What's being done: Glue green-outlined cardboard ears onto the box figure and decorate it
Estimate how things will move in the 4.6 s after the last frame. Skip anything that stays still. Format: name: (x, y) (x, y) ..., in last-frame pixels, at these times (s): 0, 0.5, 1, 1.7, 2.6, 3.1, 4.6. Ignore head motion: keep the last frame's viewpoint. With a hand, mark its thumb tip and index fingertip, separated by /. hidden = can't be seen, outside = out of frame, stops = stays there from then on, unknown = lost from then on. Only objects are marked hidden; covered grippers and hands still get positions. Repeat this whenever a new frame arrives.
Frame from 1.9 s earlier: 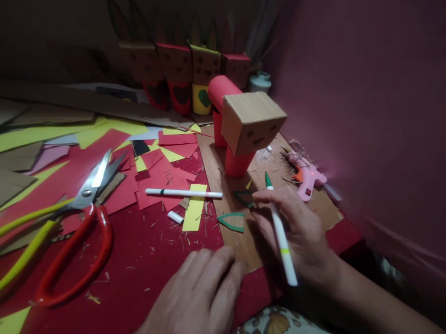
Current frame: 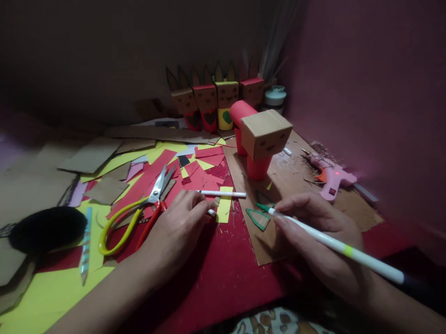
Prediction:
white marker with green tip: (328, 241) (291, 230) (283, 238) (288, 246) (221, 201) (219, 200) (183, 191)
white marker cap: (210, 212) (219, 222) (230, 236) (239, 253) (204, 200) hidden (179, 180)
white marker with black band: (217, 194) (217, 194) (217, 194) (217, 194) (224, 193) (221, 196) (196, 179)
left hand: (210, 210)/(213, 214) (220, 223)/(216, 233) (230, 233)/(231, 246) (231, 254)/(238, 274) (200, 197)/(209, 189) (202, 191)/(206, 199) (220, 211)/(224, 208)
right hand: (274, 218)/(274, 220) (259, 220)/(255, 227) (248, 228)/(245, 237) (263, 231)/(268, 274) (251, 259)/(250, 257) (256, 271)/(246, 281) (257, 275)/(244, 285)

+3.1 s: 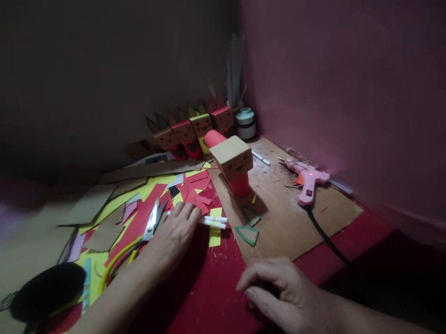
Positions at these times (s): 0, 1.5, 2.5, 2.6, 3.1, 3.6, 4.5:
white marker with green tip: (210, 224) (174, 224) stops
white marker with black band: (211, 219) (184, 211) stops
pink hot glue gun: (308, 179) (308, 179) (305, 176) (306, 176) (322, 175) (340, 158) (253, 133)
left hand: (194, 219)/(200, 225) (211, 235)/(216, 230) (211, 240)/(219, 235) (211, 240)/(220, 235) (218, 219)/(219, 210) (248, 184)/(237, 174) (242, 191)/(237, 176)
right hand: (248, 291)/(240, 304) (251, 295)/(240, 309) (304, 188)/(308, 173) (305, 187)/(311, 173) (323, 191)/(319, 183) (314, 189)/(324, 192) (252, 154)/(238, 158)

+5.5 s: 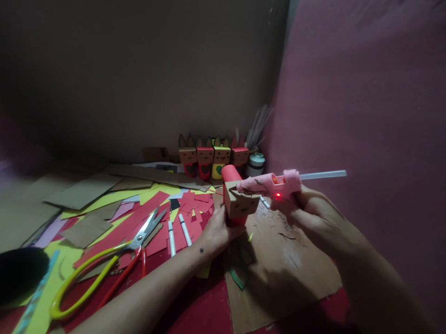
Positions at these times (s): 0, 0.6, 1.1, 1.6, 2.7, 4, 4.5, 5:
pink hot glue gun: (274, 185) (276, 183) (278, 184) (292, 184) (294, 187) (303, 187) (302, 187) (296, 187)
right hand: (269, 199)/(258, 199) (273, 200)/(264, 201) (274, 200)/(262, 193) (283, 201)/(268, 189) (287, 204)/(271, 186) (302, 206)/(286, 198) (302, 205)/(284, 188) (292, 205)/(274, 193)

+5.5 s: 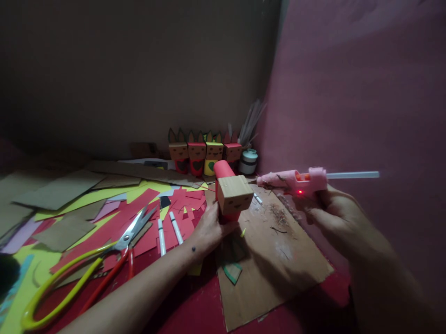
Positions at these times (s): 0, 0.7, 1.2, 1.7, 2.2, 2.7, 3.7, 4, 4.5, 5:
pink hot glue gun: (296, 182) (292, 183) (300, 210) (285, 221) (290, 232) stops
green-outlined cardboard ear: (233, 273) (233, 273) (233, 273) (233, 273) (233, 273) (235, 272) (237, 244) (226, 207) (227, 168) (226, 173)
green-outlined cardboard ear: (237, 250) (237, 250) (237, 250) (237, 250) (237, 250) (251, 243) (250, 263) (285, 205) (251, 169) (246, 171)
left hand: (235, 223)/(234, 207) (236, 222)/(234, 205) (237, 223)/(232, 208) (238, 223)/(233, 210) (231, 224)/(225, 211) (233, 273)/(231, 255) (244, 251)/(238, 255) (228, 211)/(225, 215) (226, 173)/(224, 174) (223, 177)/(221, 180)
right hand: (295, 198)/(281, 192) (282, 201)/(267, 186) (303, 218)/(302, 194) (297, 232)/(283, 207) (240, 254)/(234, 243) (247, 246)/(245, 250) (247, 261)/(248, 263) (270, 203)/(272, 203) (246, 173)/(248, 171) (244, 171)/(244, 172)

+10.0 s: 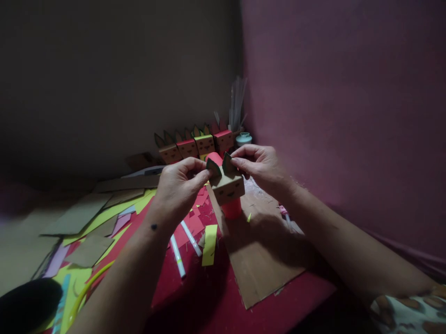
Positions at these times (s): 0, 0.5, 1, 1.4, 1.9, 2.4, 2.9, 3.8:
right hand: (228, 160)/(230, 162) (228, 161)/(230, 162) (228, 161)/(229, 162) (228, 162)/(230, 162) (227, 162)/(230, 161) (226, 163)/(230, 161) (219, 191)/(218, 158) (220, 192)/(220, 163)

